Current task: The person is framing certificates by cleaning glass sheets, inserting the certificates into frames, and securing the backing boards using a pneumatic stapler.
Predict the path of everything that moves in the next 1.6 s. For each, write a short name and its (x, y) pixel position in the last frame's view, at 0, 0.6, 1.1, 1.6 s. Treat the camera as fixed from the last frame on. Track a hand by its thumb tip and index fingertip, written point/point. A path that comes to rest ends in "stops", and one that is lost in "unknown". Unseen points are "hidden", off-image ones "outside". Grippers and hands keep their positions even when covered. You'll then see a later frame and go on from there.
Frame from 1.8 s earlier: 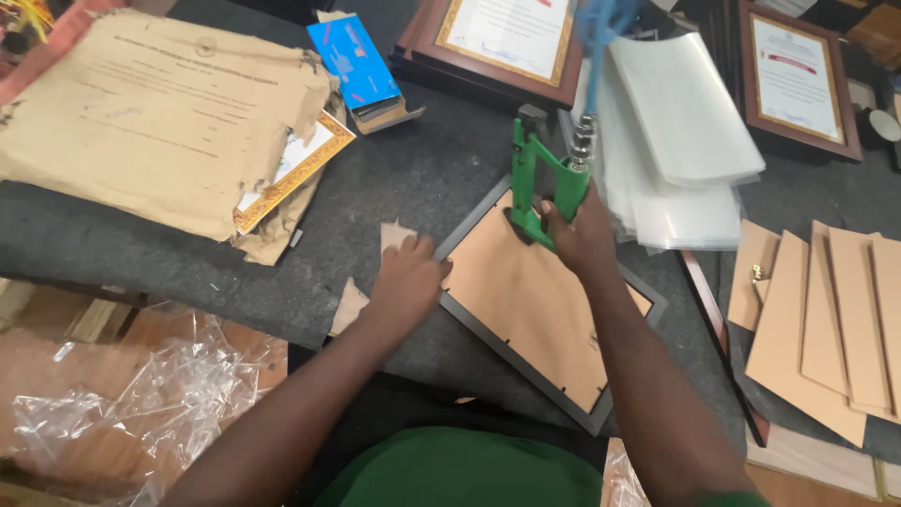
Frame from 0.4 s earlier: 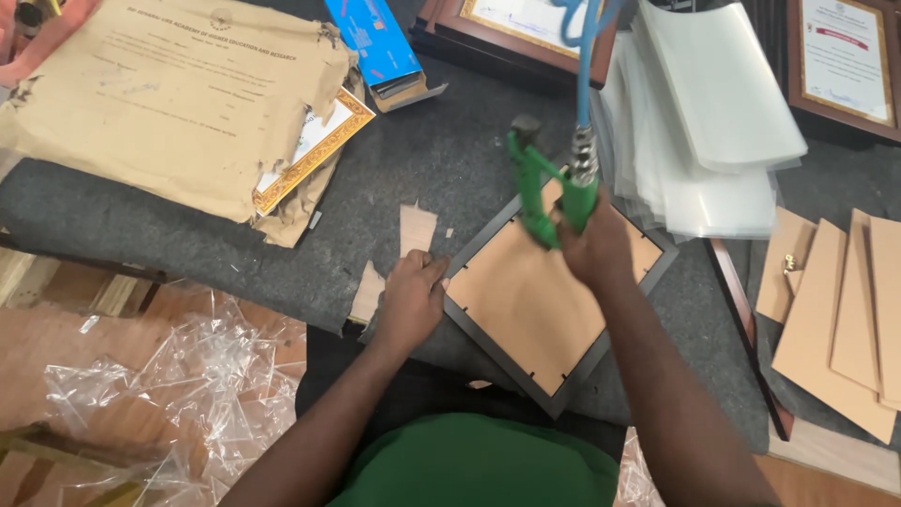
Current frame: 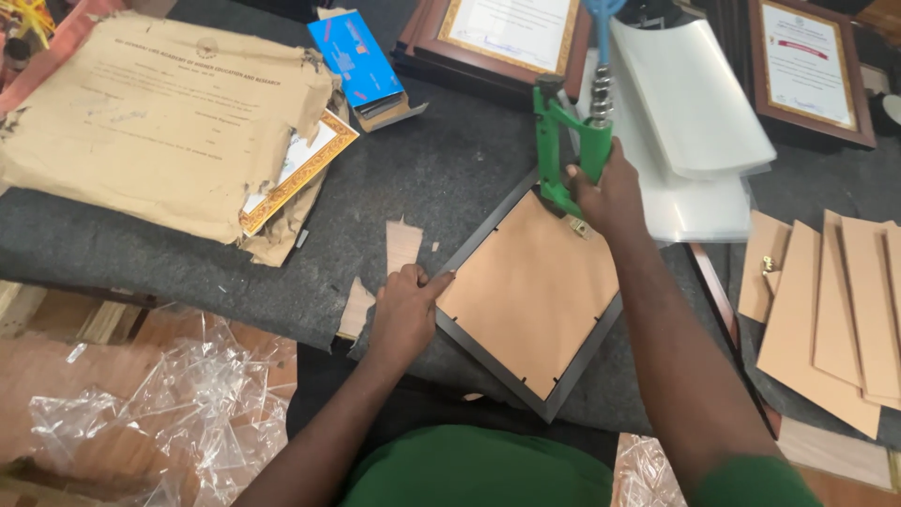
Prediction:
green pneumatic stapler: (570, 152) (580, 169) (713, 334) (697, 341)
left hand: (429, 300)/(452, 273) (432, 300)/(457, 282) (470, 248)/(490, 237) (506, 270)/(492, 230)
right hand: (570, 170)/(594, 147) (575, 188)/(604, 166) (726, 322)/(721, 315) (587, 312)/(617, 286)

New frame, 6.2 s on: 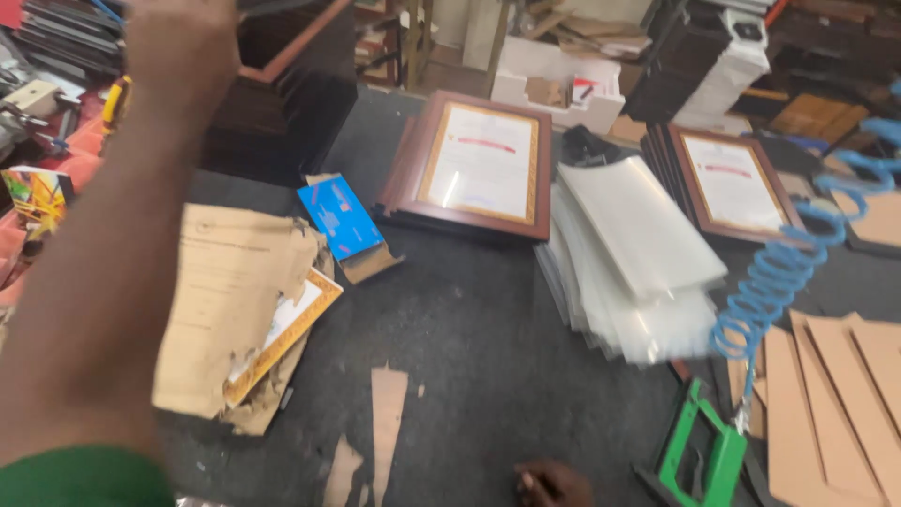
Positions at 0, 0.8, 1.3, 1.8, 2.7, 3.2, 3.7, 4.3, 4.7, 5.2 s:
clear glazing sheet: hidden hidden hidden (583, 278) outside outside outside outside outside outside
left hand: (212, 25)/(213, 26) (430, 339)/(421, 312) unknown
right hand: (528, 470)/(523, 471) (637, 407)/(638, 390) (673, 229)/(665, 226) (665, 326)/(663, 317) outside outside outside outside outside outside

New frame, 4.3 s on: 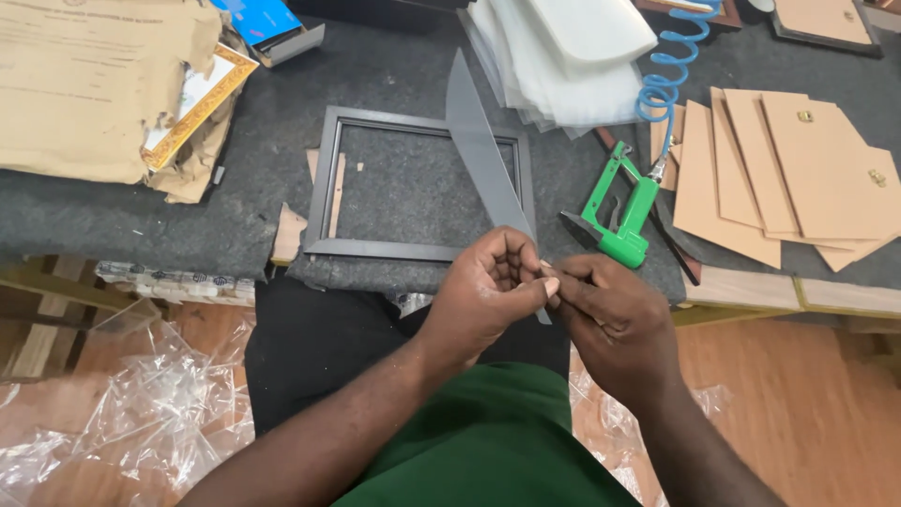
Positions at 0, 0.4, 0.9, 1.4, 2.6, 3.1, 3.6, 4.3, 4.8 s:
clear glazing sheet: (486, 162) (468, 183) (444, 186) (437, 185) (440, 190) (447, 194) (458, 197) (476, 193) (485, 201)
left hand: (551, 285)/(534, 268) (531, 281)/(514, 268) (518, 279)/(504, 263) (517, 278)/(504, 266) (512, 281)/(501, 274) (506, 274)/(494, 268) (493, 265)/(495, 256) (485, 272)/(486, 261) (488, 279)/(487, 266)
right hand: (554, 297)/(547, 272) (539, 295)/(530, 274) (526, 288)/(520, 265) (526, 288)/(515, 265) (518, 290)/(510, 269) (515, 286)/(505, 265) (524, 274)/(507, 259) (503, 279)/(505, 265) (505, 285)/(506, 278)

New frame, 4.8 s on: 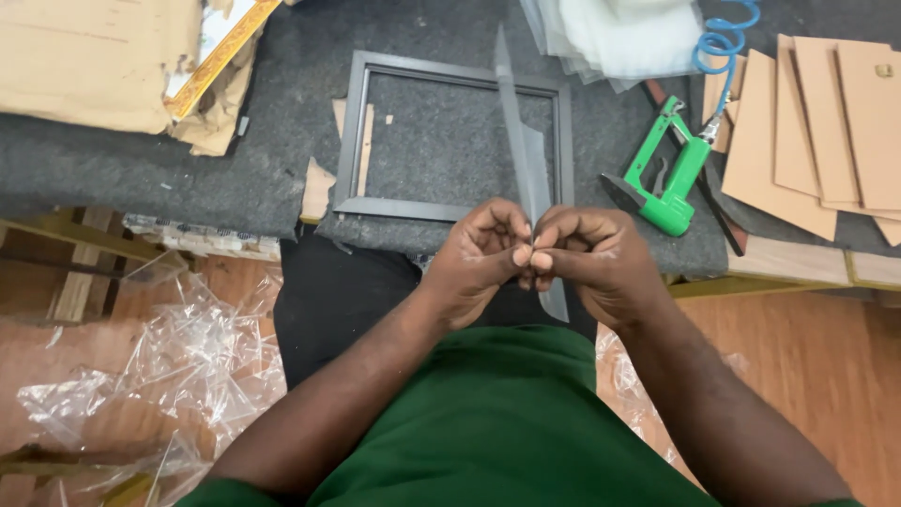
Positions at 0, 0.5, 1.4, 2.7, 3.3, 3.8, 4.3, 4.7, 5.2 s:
clear glazing sheet: (525, 162) (525, 168) (519, 167) (480, 153) (559, 203) (518, 217) (502, 229) (545, 269) (533, 262)
thin clear protective film: hidden hidden hidden (555, 212) (605, 273) (846, 318) (856, 419) hidden hidden
left hand: (524, 250)/(522, 235) (520, 257)/(515, 245) (513, 252)/(516, 241) (560, 287)/(534, 214) (465, 215)/(482, 201) (398, 142)/(428, 137) (484, 146)/(513, 153) (540, 196)/(550, 190) (507, 189)/(522, 166)
right hand: (541, 256)/(542, 249) (538, 254)/(533, 248) (546, 246)/(538, 238) (596, 194)/(588, 193) (643, 181)/(645, 171) (894, 240)/(877, 242) unknown

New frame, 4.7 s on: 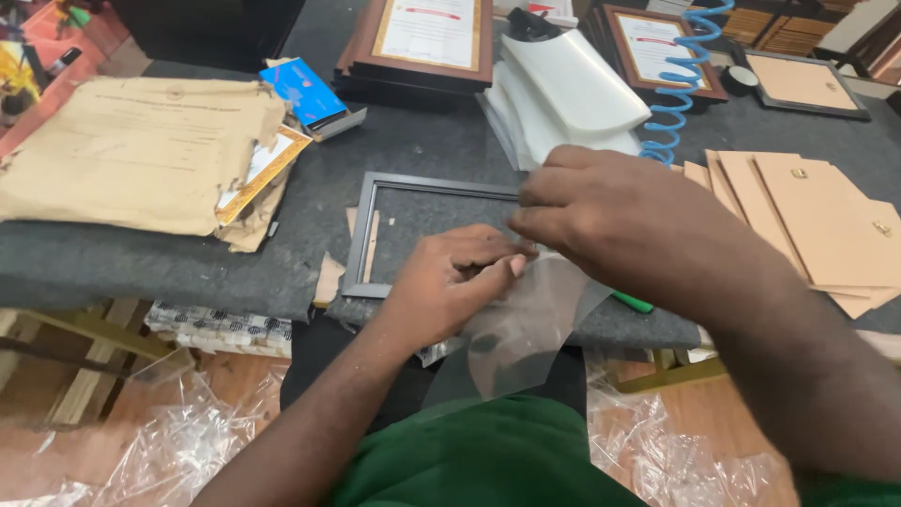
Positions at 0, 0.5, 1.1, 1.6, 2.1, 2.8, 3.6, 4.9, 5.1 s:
clear glazing sheet: (521, 317) (419, 333) (596, 227) (461, 219) (444, 232) (360, 146) (427, 222) (413, 221) (425, 214)
thin clear protective film: hidden (505, 257) (348, 308) (190, 369) hidden hidden hidden hidden hidden
left hand: (515, 265)/(524, 263) (492, 263)/(504, 248) (232, 348)/(239, 341) (146, 315)/(96, 298) (345, 254)/(354, 220) (365, 214)/(362, 201) (376, 228)/(367, 212) (374, 271)/(367, 224) (375, 268)/(370, 223)
right hand: (550, 244)/(514, 214) (624, 239)/(575, 226) (714, 210)/(707, 206) (599, 254)/(594, 252) (577, 269)/(572, 268) (552, 253)/(553, 231) (547, 256)/(544, 250) (533, 256)/(537, 249) (534, 258)/(545, 244)

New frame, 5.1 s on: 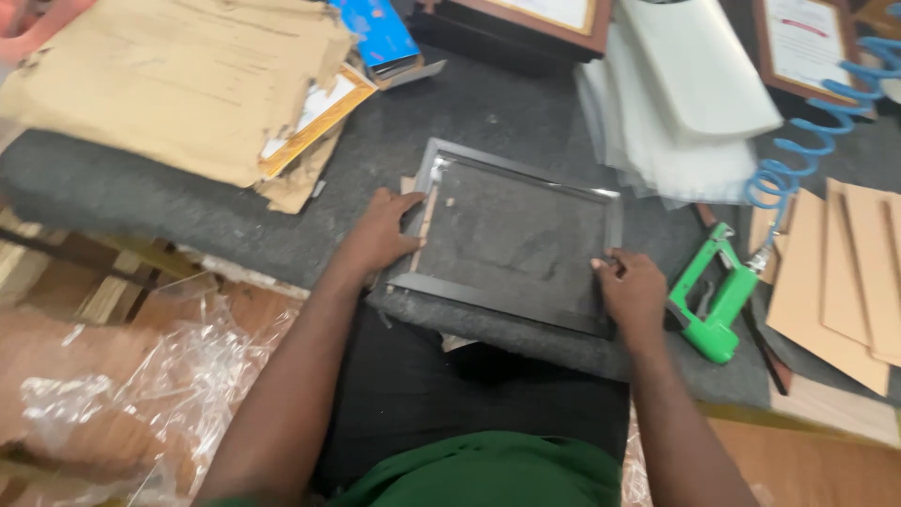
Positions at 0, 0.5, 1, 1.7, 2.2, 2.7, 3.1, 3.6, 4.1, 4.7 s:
empty black picture frame: (510, 237) (516, 232) (536, 241) stops
clear glazing sheet: (515, 237) (535, 241) (535, 241) (535, 241) (535, 241) (535, 241) (535, 241) (535, 241) (535, 241) hidden
gold-bordered certificate: (318, 117) (318, 117) (318, 117) (343, 84) (345, 96) (364, 139) (372, 357) (573, 241) (711, 161) (533, 236)
left hand: (420, 245)/(422, 193) (419, 242)/(421, 194) (397, 177)/(395, 168) (340, 107)/(337, 103) (392, 115)/(393, 111) (158, 188)/(152, 168) (127, 370)/(126, 325) (51, 298)/(149, 318) (326, 250)/(340, 230) (508, 264)/(513, 226)
right hand: (597, 264)/(613, 250) (615, 267)/(624, 255) (639, 291)/(641, 284) (628, 298)/(629, 293) (624, 300)/(625, 295) (661, 289)/(628, 285) (630, 345)/(599, 321) unknown

